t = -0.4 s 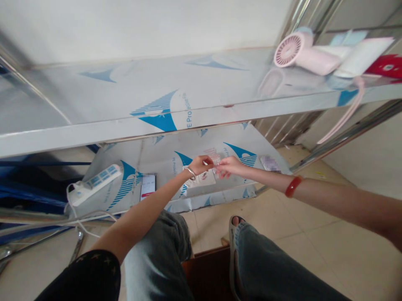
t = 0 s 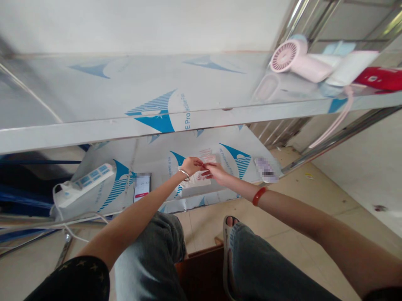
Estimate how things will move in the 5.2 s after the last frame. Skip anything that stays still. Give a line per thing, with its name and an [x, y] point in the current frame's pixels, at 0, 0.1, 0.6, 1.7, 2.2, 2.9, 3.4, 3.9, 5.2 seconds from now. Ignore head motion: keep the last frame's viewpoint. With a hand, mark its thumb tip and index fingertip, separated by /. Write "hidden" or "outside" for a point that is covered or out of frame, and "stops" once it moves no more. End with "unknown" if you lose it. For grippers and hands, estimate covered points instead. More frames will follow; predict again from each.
small clear plastic bag: [203, 166] [201, 165] [201, 167] [203, 166] [204, 167] [197, 163] [193, 160] [199, 159] hidden
left hand: [204, 169]/[204, 166] [200, 167]/[202, 166] [199, 168]/[201, 170] [201, 170]/[202, 171] [202, 168]/[202, 171] [194, 164]/[196, 167] [193, 160]/[193, 164] [197, 163]/[197, 167] [206, 173]/[204, 174]
right hand: [204, 166]/[200, 166] [201, 166]/[199, 166] [200, 167]/[200, 169] [204, 168]/[203, 173] [206, 168]/[205, 172] [199, 165]/[198, 170] [253, 180]/[256, 176] [261, 180]/[270, 173] [241, 172]/[239, 177]

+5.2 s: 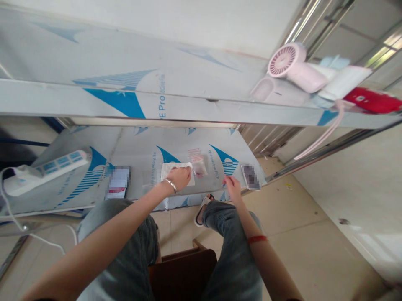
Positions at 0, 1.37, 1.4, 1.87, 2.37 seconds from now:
left hand: [190, 173]/[187, 175] [192, 169]/[189, 169] [191, 169]/[189, 167] [192, 169]/[192, 172] [193, 169]/[196, 160]
right hand: [226, 176]/[224, 181] [194, 171]/[194, 179] [194, 171]/[194, 179] [194, 170]/[194, 177] [201, 163]/[195, 168]

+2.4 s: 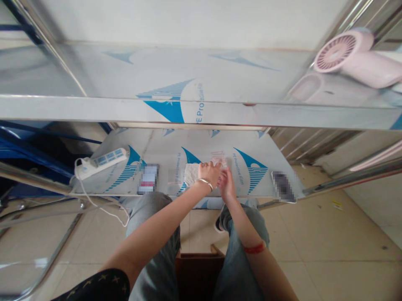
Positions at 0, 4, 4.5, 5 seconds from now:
left hand: [217, 172]/[220, 162] [213, 166]/[214, 167] [214, 173]/[213, 175] [209, 167]/[209, 170]
right hand: [226, 167]/[219, 171] [216, 175]/[215, 177] [220, 172]/[219, 174] [248, 178]/[259, 172]

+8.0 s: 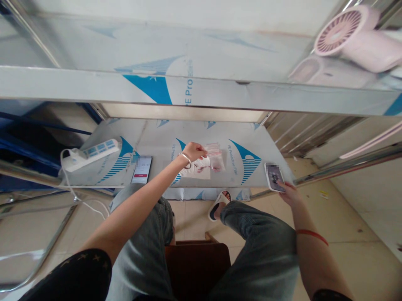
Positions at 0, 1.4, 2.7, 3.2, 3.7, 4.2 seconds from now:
left hand: [205, 153]/[206, 156] [209, 161]/[208, 164] [209, 159]/[208, 161] [207, 161]/[208, 166] [206, 156]/[206, 162] [210, 154]/[206, 162]
right hand: [274, 180]/[281, 181] [215, 159]/[217, 163] [213, 159]/[212, 161] [211, 158]/[210, 163] [208, 157]/[209, 163] [211, 158]/[218, 166]

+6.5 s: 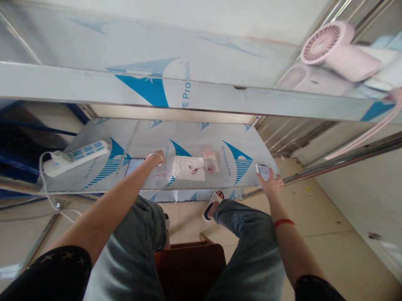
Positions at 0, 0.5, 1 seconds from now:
right hand: [257, 174]/[269, 169] [210, 169]/[215, 164] [210, 167]/[214, 167]

